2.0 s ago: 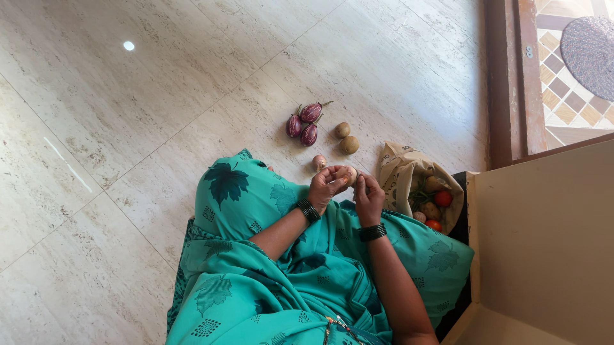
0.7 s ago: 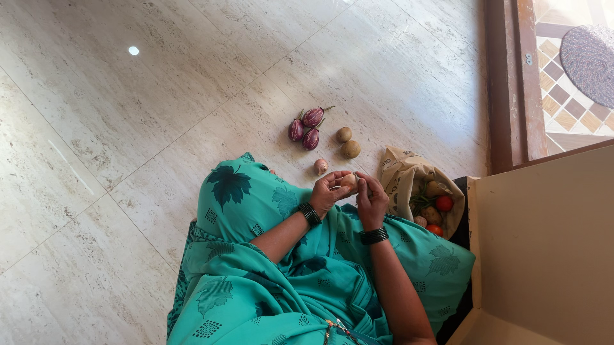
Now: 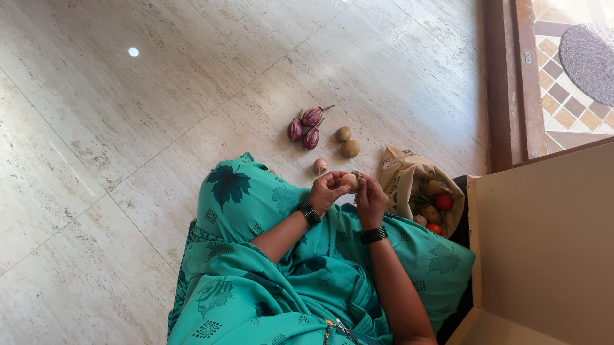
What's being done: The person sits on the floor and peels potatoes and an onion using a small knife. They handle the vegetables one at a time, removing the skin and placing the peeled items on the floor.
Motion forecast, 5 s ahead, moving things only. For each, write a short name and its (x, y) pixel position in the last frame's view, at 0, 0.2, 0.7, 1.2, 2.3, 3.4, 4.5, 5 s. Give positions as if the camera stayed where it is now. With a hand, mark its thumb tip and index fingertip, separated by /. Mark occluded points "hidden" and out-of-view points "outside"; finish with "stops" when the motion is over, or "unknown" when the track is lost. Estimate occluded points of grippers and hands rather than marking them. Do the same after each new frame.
pale yellow onion: (349, 183) (349, 178) (350, 182) (349, 182) (344, 176) (340, 174) (310, 158) (308, 162)
small grey cloth: (357, 176) (357, 176) (358, 177) (354, 179) (351, 177) (345, 192) (374, 179) (376, 180)
left hand: (349, 187)/(348, 175) (347, 182)/(346, 171) (349, 187)/(349, 175) (351, 185)/(351, 174) (345, 180)/(344, 169) (338, 174)/(342, 164) (312, 156)/(310, 149) (306, 164)/(303, 152)
right hand: (362, 179)/(359, 173) (360, 182)/(358, 177) (362, 180)/(360, 174) (363, 182)/(357, 173) (356, 181)/(357, 172) (353, 181)/(353, 172) (388, 174)/(386, 168) (389, 174)/(387, 168)

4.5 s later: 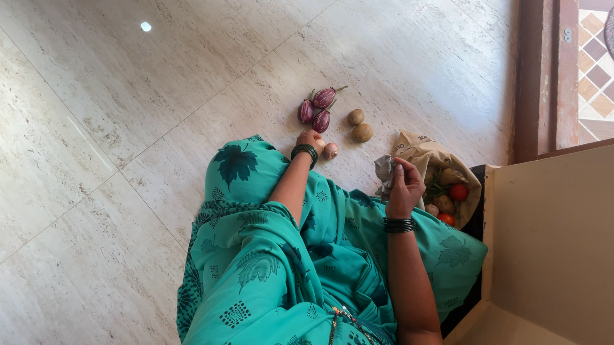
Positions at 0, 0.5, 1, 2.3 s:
small grey cloth: (385, 171) (386, 172) (389, 173) (363, 170)
left hand: (321, 143)/(319, 136) (315, 151)/(312, 139) (316, 157)/(309, 140) (360, 173)/(366, 161)
right hand: (399, 165)/(397, 159) (400, 166)/(398, 159) (401, 178)/(396, 160) (372, 171)/(376, 165)

